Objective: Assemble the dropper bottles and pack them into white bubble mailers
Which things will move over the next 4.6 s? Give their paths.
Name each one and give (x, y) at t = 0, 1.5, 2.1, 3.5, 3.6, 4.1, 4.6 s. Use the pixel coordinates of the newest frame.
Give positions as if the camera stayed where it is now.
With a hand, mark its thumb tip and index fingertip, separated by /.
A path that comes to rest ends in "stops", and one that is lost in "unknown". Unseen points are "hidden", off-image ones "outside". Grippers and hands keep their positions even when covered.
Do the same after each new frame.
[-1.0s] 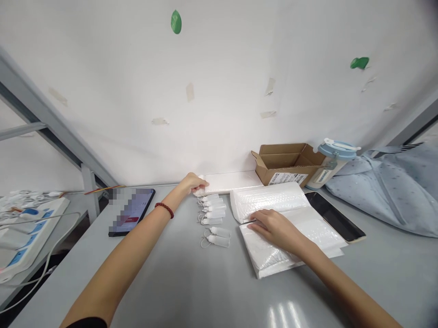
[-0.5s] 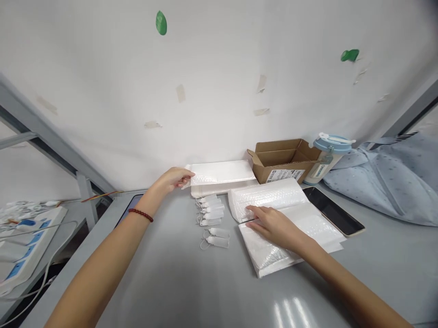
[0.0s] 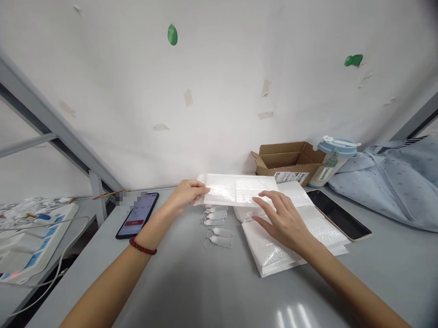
white bubble mailer: (238, 190) (273, 212) (272, 218) (269, 218) (268, 223) (268, 232) (267, 227)
small clear dropper bottle: (221, 241) (222, 243) (228, 227) hidden hidden hidden hidden
left hand: (212, 190)/(206, 193) (213, 239)/(214, 240) (224, 231)/(226, 230) (223, 218)/(222, 211) (231, 225)/(229, 219) (241, 235)/(238, 234) (237, 229)/(239, 230)
right hand: (257, 212)/(254, 201) (263, 224)/(253, 206) (265, 229)/(251, 205) (258, 229)/(248, 210) (257, 233)/(247, 213) (256, 239)/(242, 220) (255, 240)/(241, 219)

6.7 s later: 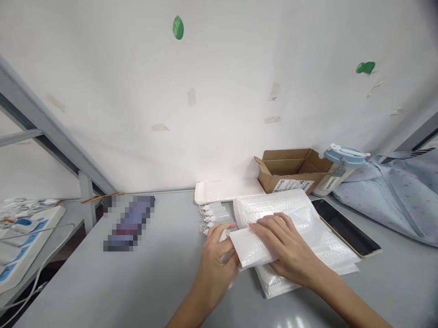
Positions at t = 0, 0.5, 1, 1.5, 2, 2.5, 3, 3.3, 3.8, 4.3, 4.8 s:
white bubble mailer: (274, 239) (275, 241) (273, 245) (284, 229) (286, 245) (295, 213) (278, 204) (276, 206) (277, 203) stops
white bubble mailer: (227, 190) (227, 190) (227, 190) (227, 190) (227, 190) (227, 190) (227, 190) (227, 190) (228, 188) (228, 183) (246, 193)
left hand: (240, 249)/(252, 252) (244, 252)/(248, 269) (237, 240)/(245, 253) (237, 247)/(238, 226) (239, 251)/(252, 242) (257, 217)/(257, 213) (243, 211)/(238, 198) (221, 196)/(225, 196) (223, 197)/(225, 203) (219, 178)/(219, 182) (227, 208)/(232, 208)
right hand: (269, 242)/(250, 227) (267, 244)/(248, 229) (269, 238)/(250, 227) (291, 227)/(269, 216) (269, 246)/(259, 248) (279, 212)/(281, 200) (274, 217)/(273, 207) (276, 217)/(270, 207) (287, 212)/(272, 207) (283, 210)/(278, 215) (275, 216)/(276, 216)

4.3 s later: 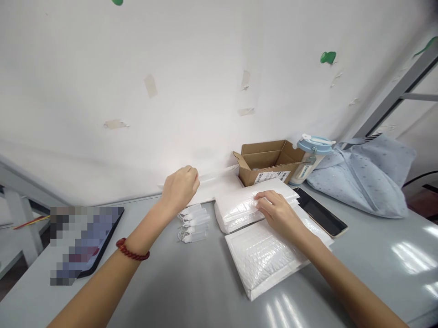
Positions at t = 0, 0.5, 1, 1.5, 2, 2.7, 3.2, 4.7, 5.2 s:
white bubble mailer: (205, 182) (223, 193) (238, 207) (254, 250) (258, 235) (261, 226) stops
left hand: (194, 178)/(195, 183) (203, 212)/(209, 211) (184, 220)/(176, 207) (216, 246)/(220, 245) (197, 232)/(197, 246) (173, 224)/(176, 229) (199, 235)/(208, 235) (188, 227)/(194, 224) (175, 217)/(177, 219)
right hand: (262, 204)/(257, 210) (254, 212)/(254, 213) (262, 218)/(252, 225) (244, 275)/(225, 237) (251, 251)/(235, 232) (251, 235)/(238, 216) (252, 238)/(236, 215) (250, 239)/(235, 221) (249, 238)/(235, 219)

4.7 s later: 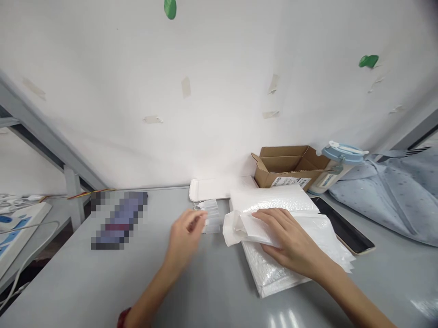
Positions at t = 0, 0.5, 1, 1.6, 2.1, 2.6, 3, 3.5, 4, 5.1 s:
white bubble mailer: (275, 231) (276, 229) (275, 232) (270, 252) (268, 232) (280, 241) (309, 232) (300, 242) (297, 243) (295, 244)
white bubble mailer: (220, 188) (220, 188) (220, 188) (220, 188) (220, 188) (220, 188) (220, 188) (220, 188) (220, 188) (229, 183)
left hand: (207, 218)/(211, 216) (195, 207)/(196, 209) (237, 242)/(251, 246) (241, 248)/(232, 254) (229, 231)/(233, 241) (248, 278)/(253, 238) (263, 240)/(260, 253) (266, 240)/(256, 263) (235, 217)/(230, 235) (218, 178)/(220, 183)
right hand: (266, 238)/(253, 219) (265, 238)/(253, 217) (265, 240)/(250, 221) (258, 258)/(244, 235) (263, 241)/(241, 230) (266, 253)/(250, 246) (289, 226)/(277, 224) (271, 216)/(266, 224) (259, 229)/(259, 232) (262, 228)/(256, 222)

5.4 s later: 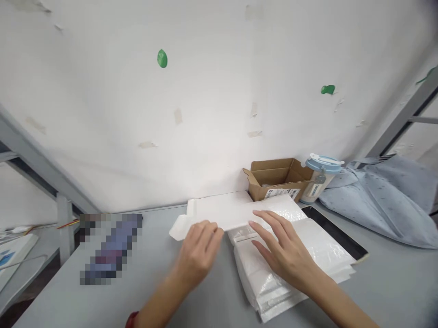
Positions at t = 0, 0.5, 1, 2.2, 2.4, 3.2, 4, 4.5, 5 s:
white bubble mailer: (229, 212) (240, 233) (257, 226) (255, 207) (256, 209) (256, 209) (252, 210) stops
small clear dropper bottle: hidden hidden hidden (196, 231) (193, 229) (194, 214) hidden hidden hidden
left hand: (217, 236)/(224, 234) (196, 233)/(196, 231) (224, 220)/(223, 229) (184, 235)/(186, 238) (182, 231)/(182, 236) (180, 208)/(180, 214) (190, 217)/(189, 222) (195, 228)/(189, 234) (198, 225)/(193, 233)
right hand: (262, 239)/(250, 228) (273, 237)/(260, 239) (245, 252)/(227, 208) (250, 219)/(232, 198) (251, 219)/(232, 199) (251, 221)/(234, 200) (246, 221)/(230, 200) (249, 221)/(233, 201) (246, 223)/(230, 203)

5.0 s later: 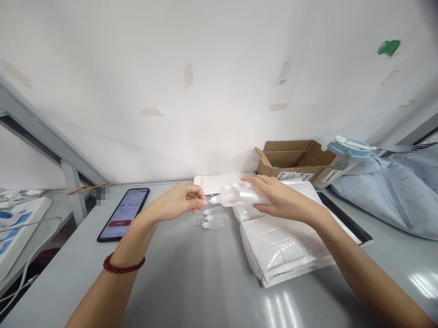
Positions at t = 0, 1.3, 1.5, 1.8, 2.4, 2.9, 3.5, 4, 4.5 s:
white bubble mailer: (265, 193) (257, 194) (254, 188) (266, 190) (318, 195) (280, 202) stops
white bubble mailer: (218, 182) (218, 182) (218, 182) (218, 182) (218, 182) (218, 182) (226, 182) (228, 179) (243, 181)
left hand: (209, 202)/(203, 209) (226, 194)/(228, 193) (216, 181)/(217, 177) (213, 182)/(215, 176) (253, 197)/(253, 202) (229, 190)/(228, 197) (216, 190)/(216, 195) (208, 178)/(207, 184) (216, 181)/(211, 181)
right hand: (257, 204)/(241, 182) (254, 200)/(236, 184) (257, 190)/(236, 181) (260, 189)/(240, 182) (270, 173)/(268, 179) (265, 191)/(264, 190) (271, 189)/(275, 190) (262, 192)/(262, 190) (275, 187)/(265, 193)

